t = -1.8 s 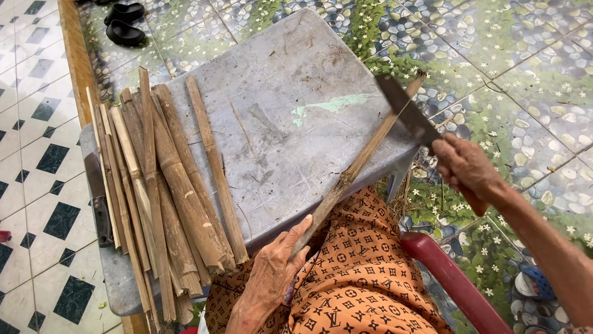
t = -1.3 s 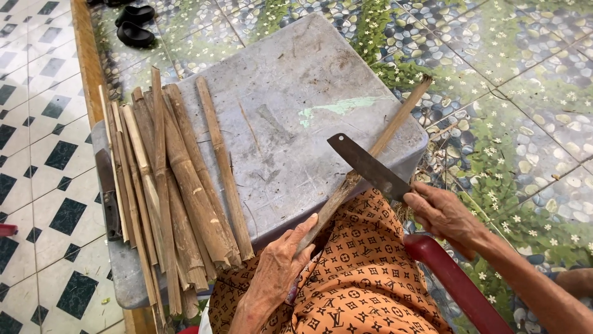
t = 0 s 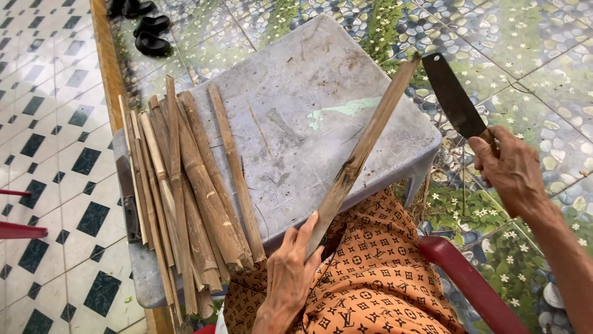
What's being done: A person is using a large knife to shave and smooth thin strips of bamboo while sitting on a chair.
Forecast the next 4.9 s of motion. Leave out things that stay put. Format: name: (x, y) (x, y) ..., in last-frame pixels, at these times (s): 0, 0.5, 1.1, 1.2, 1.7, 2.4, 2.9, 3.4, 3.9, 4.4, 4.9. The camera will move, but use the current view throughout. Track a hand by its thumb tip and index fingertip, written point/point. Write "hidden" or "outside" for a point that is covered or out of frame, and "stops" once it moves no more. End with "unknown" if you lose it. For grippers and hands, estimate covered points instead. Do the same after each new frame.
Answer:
large knife with wooden handle: (470, 124) (430, 138) (401, 153) (402, 153) (412, 137) (394, 173) (413, 149) (428, 138) (348, 155) (399, 133) (370, 165)
long bamboo strip with dark knot: (353, 165) (355, 165) (363, 160) (370, 156) (413, 165) (412, 192) (424, 177) (434, 168) (384, 149) (374, 133) (375, 136)
left hand: (319, 250)/(310, 214) (324, 254)/(305, 236) (325, 258)/(326, 240) (331, 253)/(332, 234) (377, 242)/(375, 224) (374, 251)/(374, 227) (375, 262)/(368, 206) (400, 212)/(407, 187) (318, 257)/(316, 222) (339, 234)/(343, 232) (339, 236)/(337, 235)
right hand: (475, 144)/(475, 141) (445, 158)/(439, 149) (426, 180)/(411, 153) (425, 181)/(413, 152) (425, 174)/(428, 143) (413, 197)/(416, 195) (427, 182)/(424, 172) (433, 174)/(431, 161) (370, 176)/(377, 172) (415, 164)/(417, 157) (410, 198)/(391, 173)

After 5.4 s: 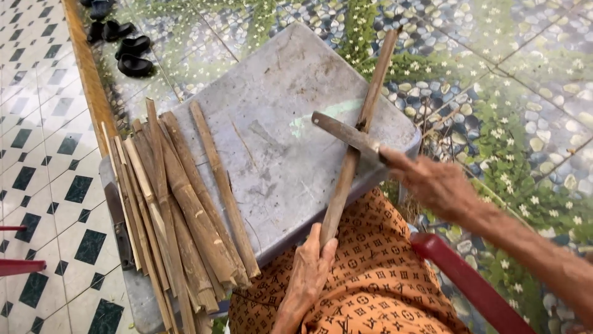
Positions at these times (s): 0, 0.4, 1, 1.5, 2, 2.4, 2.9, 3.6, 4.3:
large knife with wooden handle: (365, 145) (348, 181) (360, 151) (390, 139) (414, 174) (434, 133) (419, 144) (417, 136) (408, 141)
long bamboo strip with dark knot: (361, 132) (360, 143) (358, 139) (353, 102) (335, 186) (344, 214) (380, 168) (375, 160) (373, 157)
left hand: (336, 258)/(318, 228) (332, 245)/(337, 246) (330, 246)/(337, 244) (393, 268)/(388, 247) (159, 179)/(157, 169) (234, 281)/(218, 264) (324, 259)/(313, 237) (312, 242)/(306, 250) (313, 241)/(310, 251)
right hand: (397, 179)/(378, 159) (400, 185)/(374, 165) (399, 179)/(378, 161) (381, 197)/(379, 190) (441, 230)/(418, 222) (461, 170)/(450, 135) (445, 161)/(437, 176) (437, 157)/(430, 172) (424, 173)/(425, 195)

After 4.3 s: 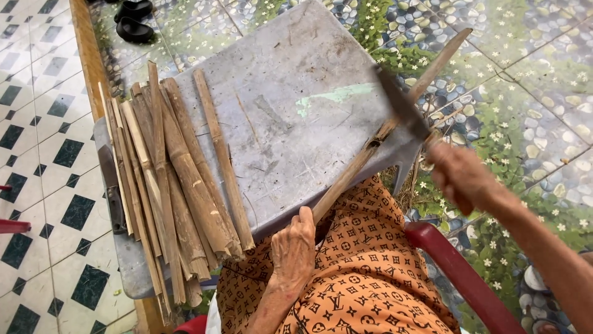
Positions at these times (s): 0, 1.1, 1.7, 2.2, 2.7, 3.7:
large knife with wooden handle: (417, 125) (407, 149) (419, 123) (405, 134) (419, 119) (431, 112)
left hand: (311, 216)/(306, 226) (312, 215)/(305, 223) (309, 215)/(302, 224) (310, 214)/(304, 220) (330, 232)/(329, 235) (328, 230)/(328, 239)
right hand: (429, 158)/(426, 180) (434, 158)/(430, 181) (437, 147)/(434, 165) (425, 156)/(424, 174) (431, 145)/(428, 165) (429, 158)/(424, 169)

